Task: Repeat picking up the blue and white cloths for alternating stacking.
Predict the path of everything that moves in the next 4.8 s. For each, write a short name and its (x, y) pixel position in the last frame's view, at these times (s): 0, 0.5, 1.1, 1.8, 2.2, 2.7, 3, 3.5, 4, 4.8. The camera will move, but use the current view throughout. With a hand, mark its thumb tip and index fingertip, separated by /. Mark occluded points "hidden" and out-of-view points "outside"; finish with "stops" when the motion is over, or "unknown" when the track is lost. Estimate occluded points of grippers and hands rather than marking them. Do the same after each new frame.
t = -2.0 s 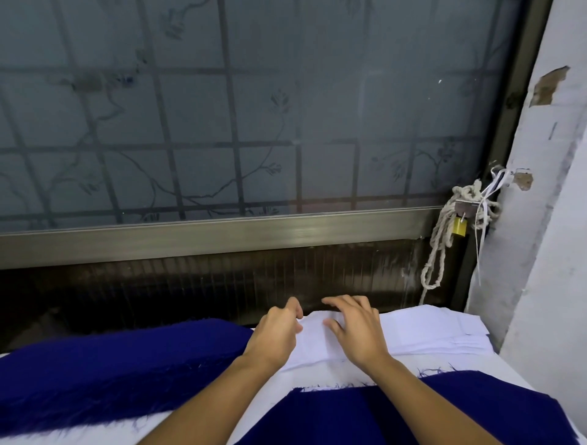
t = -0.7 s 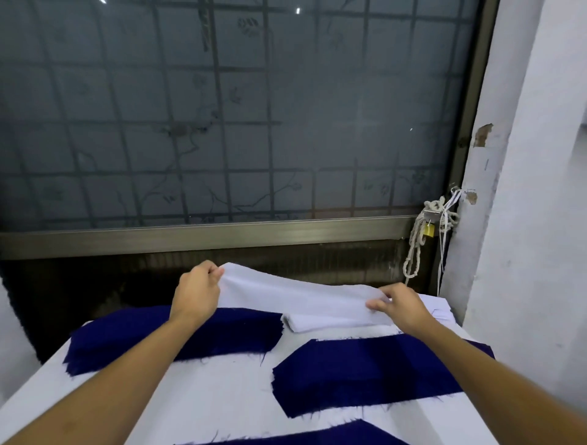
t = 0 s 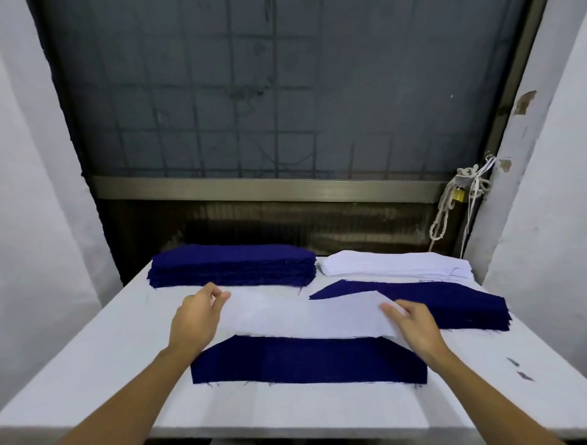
white cloth strip: (307, 315) (312, 346) (310, 350) (310, 357) (308, 359) (309, 369) stops
white cloth strip: (396, 261) (396, 261) (396, 261) (396, 261) (396, 261) (396, 261) (396, 261) (396, 261) (403, 254) (369, 239)
left hand: (226, 292)/(219, 303) (221, 332)/(215, 347) (216, 329)/(209, 343) (219, 339)/(212, 348) (213, 339)/(209, 349) (227, 325)/(203, 333) (299, 271)/(284, 277) (344, 255)/(336, 254) (347, 253)/(339, 257) (319, 219)/(317, 230)
right hand: (383, 307)/(388, 326) (395, 342)/(413, 363) (397, 340)/(410, 358) (399, 350)/(403, 353) (407, 355)/(400, 360) (408, 305)/(403, 310) (392, 273)/(387, 276) (360, 262)/(363, 263) (359, 260)/(366, 255) (381, 241)/(383, 243)

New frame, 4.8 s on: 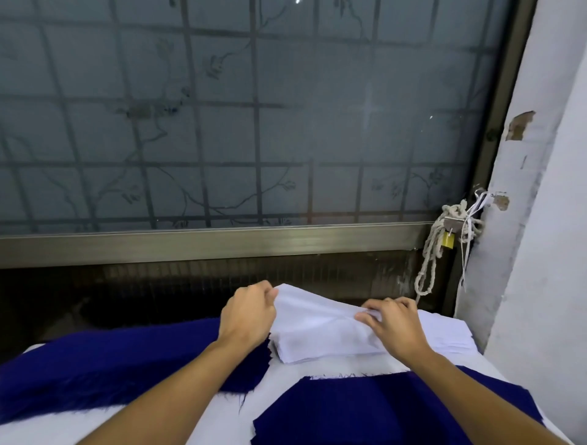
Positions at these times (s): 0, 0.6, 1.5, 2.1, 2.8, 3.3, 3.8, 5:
white cloth strip: (339, 317) (266, 357) outside outside outside outside stops
blue cloth strip: (128, 350) (128, 350) (128, 350) (128, 350) (128, 350) (128, 350) (128, 350) (149, 347)
left hand: (267, 287)/(264, 305) (151, 332)/(153, 350) outside outside outside outside (101, 345)/(102, 342) (127, 348)/(126, 341)
right hand: (356, 310)/(358, 312) (358, 349)/(362, 342) outside outside outside outside (254, 351)/(245, 357) (176, 330)/(179, 322)

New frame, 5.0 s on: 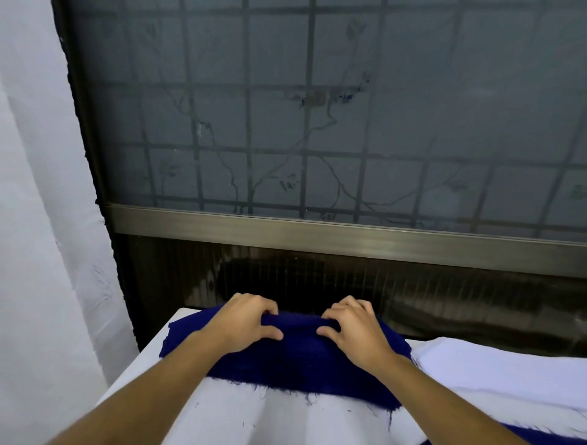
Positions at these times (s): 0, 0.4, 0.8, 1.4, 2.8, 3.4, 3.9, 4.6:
blue cloth strip: (293, 335) (288, 325) (316, 315) (400, 382) outside outside outside outside
left hand: (278, 333)/(277, 326) (218, 301)/(218, 301) (221, 282)/(228, 284) (258, 318)/(257, 326) outside outside outside outside
right hand: (320, 324)/(318, 315) (359, 313)/(359, 306) (424, 304)/(413, 309) (528, 356)/(515, 360) outside outside outside outside

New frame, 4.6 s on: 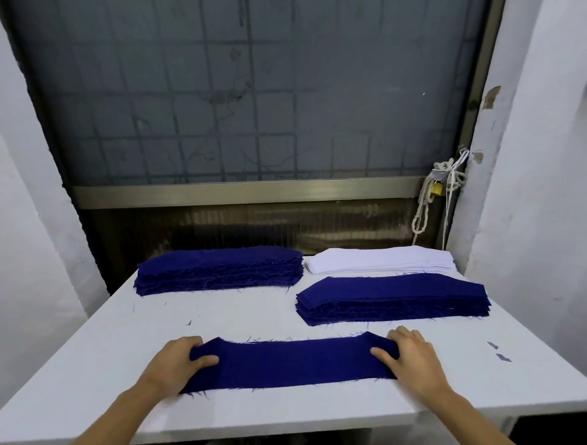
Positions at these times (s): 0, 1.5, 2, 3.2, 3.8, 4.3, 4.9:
blue cloth strip: (293, 362) (388, 282) stops
blue cloth strip: (220, 258) (220, 258) (220, 258) (237, 250) (251, 241) (283, 303) (292, 355)
left hand: (214, 354)/(194, 367) (294, 273)/(299, 275) (232, 247)/(230, 246) (209, 255)/(206, 249) (186, 235)/(194, 239) (209, 288)/(213, 305) (212, 336)/(204, 353)
right hand: (372, 346)/(385, 350) (456, 270)/(443, 269) (328, 253)/(320, 253) (277, 242)/(278, 240) (318, 232)/(313, 232) (357, 283)/(354, 282) (368, 331)/(384, 348)

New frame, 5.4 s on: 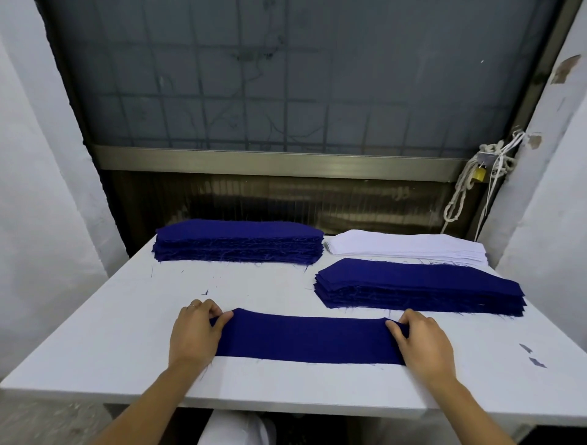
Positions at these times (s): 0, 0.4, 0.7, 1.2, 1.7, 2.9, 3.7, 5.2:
white cloth strip: (405, 244) (405, 244) (405, 244) (405, 244) (405, 244) (370, 210) (317, 230) (308, 335)
left hand: (228, 311)/(220, 320) (223, 311)/(217, 322) (220, 312)/(216, 310) (306, 234)/(304, 234) (350, 231)/(344, 226) (319, 186)/(321, 198) (231, 214)/(236, 218) (221, 313)/(213, 320)
right hand: (391, 320)/(403, 334) (398, 319)/(407, 329) (413, 310)/(415, 317) (407, 243)/(408, 250) (383, 239)/(386, 241) (396, 222)/(401, 223) (383, 234)/(388, 232) (400, 330)/(398, 324)

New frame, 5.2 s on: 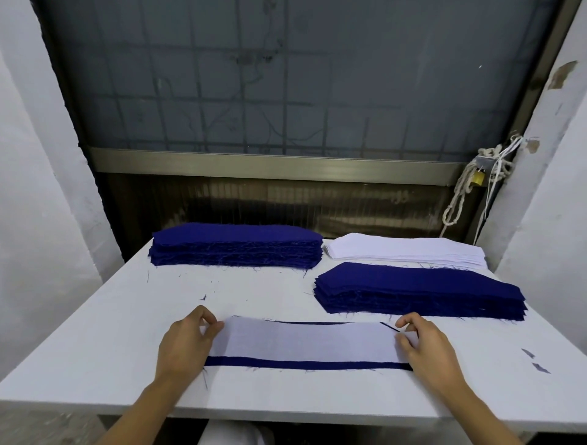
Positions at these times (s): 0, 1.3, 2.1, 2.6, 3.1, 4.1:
white cloth strip: (405, 248) (405, 248) (419, 247) (372, 227) (349, 220) (308, 308)
left hand: (219, 319)/(211, 326) (337, 236)/(335, 237) (350, 231)/(343, 236) (345, 200)/(343, 210) (283, 195)/(286, 209) (221, 281)/(218, 301)
right hand: (401, 336)/(399, 330) (391, 246)/(388, 248) (376, 244)/(382, 238) (381, 228)/(387, 224) (402, 220)/(403, 231) (385, 291)/(387, 315)

